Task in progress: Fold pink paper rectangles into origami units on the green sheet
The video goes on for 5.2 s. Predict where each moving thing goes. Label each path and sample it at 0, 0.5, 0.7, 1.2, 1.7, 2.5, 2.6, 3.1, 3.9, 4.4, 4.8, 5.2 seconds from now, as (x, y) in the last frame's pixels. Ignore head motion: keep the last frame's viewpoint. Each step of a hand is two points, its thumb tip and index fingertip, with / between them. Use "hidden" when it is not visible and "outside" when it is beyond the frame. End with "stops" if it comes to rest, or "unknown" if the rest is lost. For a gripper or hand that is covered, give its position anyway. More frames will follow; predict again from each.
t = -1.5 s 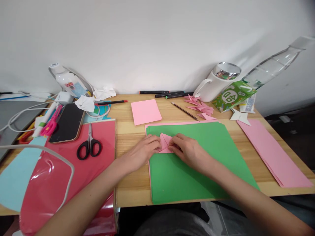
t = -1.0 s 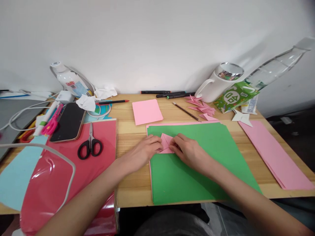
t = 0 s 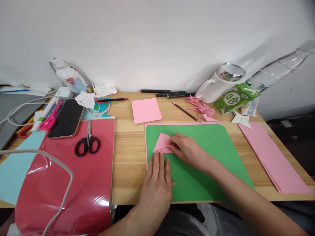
folded pink origami paper: (164, 144) (164, 144) (164, 144) (163, 145) (163, 145) (164, 144) (164, 144) (164, 144) (165, 143) (167, 144) (171, 150) (173, 156)
left hand: (175, 180)/(168, 160) (175, 180)/(169, 161) (176, 180)/(169, 162) (175, 180)/(168, 162) (176, 177)/(168, 161) (177, 173)/(167, 157) (178, 173)/(167, 157) (179, 176)/(168, 156) (178, 177)/(167, 157) (176, 176)/(169, 156) stops
right hand: (169, 146)/(170, 149) (169, 146)/(170, 149) (169, 146)/(171, 150) (170, 146)/(171, 150) (169, 145)/(171, 149) (170, 146)/(171, 149) (170, 146)/(171, 148) (171, 147)/(170, 149) (173, 149)/(177, 156) (181, 147)/(186, 154) (169, 139)/(164, 132) (175, 147)/(173, 148)

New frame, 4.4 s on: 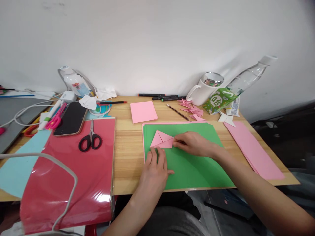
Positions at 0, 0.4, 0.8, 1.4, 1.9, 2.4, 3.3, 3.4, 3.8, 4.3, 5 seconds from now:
folded pink origami paper: (162, 140) (166, 145) (168, 151) (166, 153) stops
right hand: (174, 142)/(179, 149) (164, 135)/(159, 130) (169, 143)/(167, 144) (173, 155)/(163, 150) (173, 157)/(165, 151) (174, 158)/(164, 150) (173, 158)/(164, 151) (173, 158)/(164, 151) (173, 158)/(164, 151) (173, 157)/(167, 152) (173, 157)/(167, 153)

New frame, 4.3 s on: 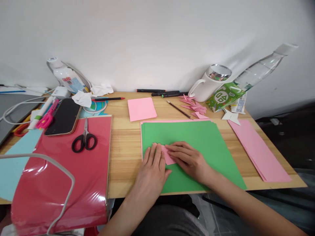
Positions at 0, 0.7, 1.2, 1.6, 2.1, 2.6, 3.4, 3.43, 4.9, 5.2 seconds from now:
folded pink origami paper: (166, 155) (167, 155) (167, 155) (168, 155) (169, 156) (169, 155) (169, 154) (168, 154) (142, 127) (142, 128)
left hand: (170, 169)/(163, 152) (171, 168)/(166, 151) (172, 164)/(166, 151) (171, 165)/(166, 153) (171, 165)/(166, 153) (169, 164)/(165, 149) (169, 164)/(163, 151) (168, 164)/(163, 151) (142, 123)/(139, 124) (143, 126)/(144, 123)
right hand: (173, 158)/(166, 154) (172, 159)/(166, 155) (168, 150)/(163, 151) (161, 143)/(161, 147) (153, 139)/(156, 146) (167, 144)/(170, 149) (178, 147)/(179, 153) (179, 147)/(180, 153) (145, 127)/(147, 123) (145, 128)/(145, 123)

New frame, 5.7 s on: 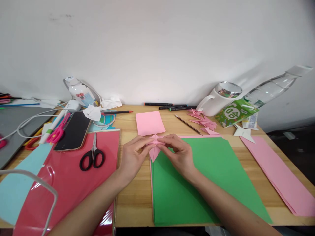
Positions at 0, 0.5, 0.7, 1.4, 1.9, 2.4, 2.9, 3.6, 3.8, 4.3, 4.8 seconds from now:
folded pink origami paper: (155, 147) (154, 149) (155, 151) (155, 157) (156, 154) (157, 156) (156, 155) (154, 155) (154, 152) (155, 139) (154, 139)
left hand: (154, 145)/(157, 140) (155, 145)/(156, 145) (156, 145)/(155, 144) (158, 149)/(154, 152) (157, 145)/(158, 145) (158, 147)/(156, 143) (157, 147)/(155, 150) (156, 146)/(154, 149) (156, 145)/(153, 146) (156, 143)/(153, 136) (158, 145)/(156, 145)
right hand: (159, 146)/(156, 140) (158, 146)/(156, 144) (159, 146)/(157, 144) (156, 149)/(158, 150) (158, 146)/(161, 148) (157, 146)/(160, 149) (157, 148)/(160, 147) (157, 146)/(160, 148) (158, 145)/(161, 148) (162, 146)/(161, 143) (157, 147)/(159, 148)

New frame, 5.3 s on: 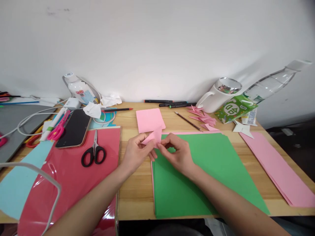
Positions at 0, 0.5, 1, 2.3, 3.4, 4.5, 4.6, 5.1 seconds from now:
folded pink origami paper: (155, 137) (159, 144) (157, 141) (155, 139) (157, 145) (160, 139) (160, 139) (159, 141)
left hand: (160, 141)/(155, 146) (160, 146)/(158, 154) (163, 145)/(160, 150) (160, 145)/(156, 148) (164, 152)/(161, 156) (165, 146)/(161, 154) (168, 148)/(162, 154) (169, 152)/(162, 156)
right hand: (157, 144)/(160, 148) (160, 142)/(164, 144) (162, 148)/(160, 144) (159, 148)/(159, 159) (160, 151)/(160, 149) (161, 140)/(163, 143) (161, 140)/(164, 143) (160, 144)/(164, 144)

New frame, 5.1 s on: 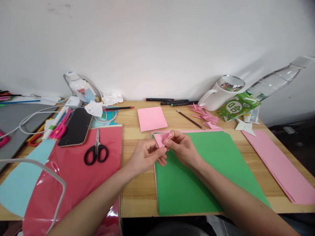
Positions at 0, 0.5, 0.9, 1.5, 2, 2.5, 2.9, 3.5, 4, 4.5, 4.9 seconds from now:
folded pink origami paper: (162, 139) (163, 137) (161, 140) (161, 136) (162, 140) (166, 136) (169, 139) (169, 139) (170, 138) (166, 143) (163, 143)
left hand: (172, 149)/(165, 154) (164, 141)/(160, 137) (161, 140)/(161, 136) (156, 141)/(158, 136) (157, 141)/(157, 138) (161, 143)/(162, 135) (158, 140)/(159, 141) (161, 142)/(161, 142) (162, 141)/(162, 137) (156, 141)/(162, 145) (164, 139)/(163, 140)
right hand: (163, 142)/(167, 142) (161, 139)/(163, 134) (161, 139)/(162, 138) (164, 145)/(162, 136) (163, 143)/(161, 143) (168, 139)/(167, 140) (166, 141)/(166, 141) (165, 143)/(169, 144) (164, 143)/(172, 135) (165, 144)/(167, 142) (165, 142)/(164, 139)

